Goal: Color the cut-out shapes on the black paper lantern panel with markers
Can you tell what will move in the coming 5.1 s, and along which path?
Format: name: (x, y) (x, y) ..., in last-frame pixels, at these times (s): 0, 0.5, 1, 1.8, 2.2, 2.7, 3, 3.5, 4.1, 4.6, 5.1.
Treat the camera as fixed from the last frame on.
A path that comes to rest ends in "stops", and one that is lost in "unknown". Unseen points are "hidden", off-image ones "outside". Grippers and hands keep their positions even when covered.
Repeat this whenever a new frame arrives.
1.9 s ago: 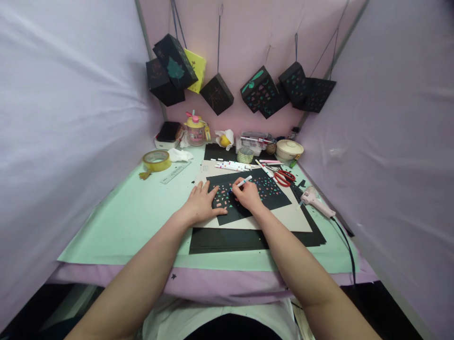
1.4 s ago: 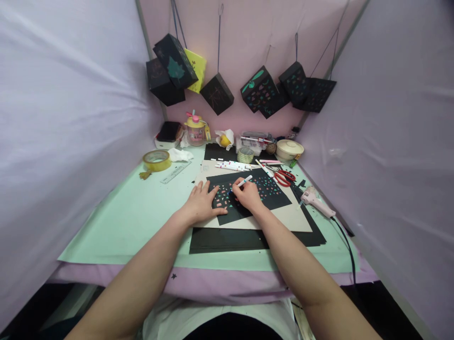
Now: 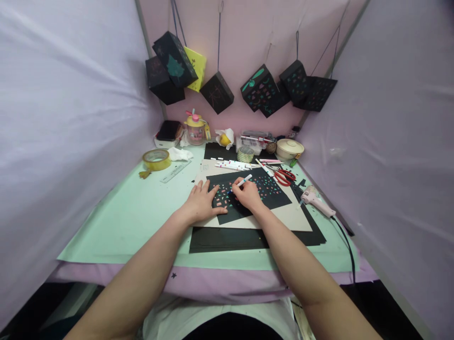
white marker with blue tip: (243, 180) (243, 181) (244, 181) (243, 181) (244, 181) (246, 181) (248, 182) (247, 188) stops

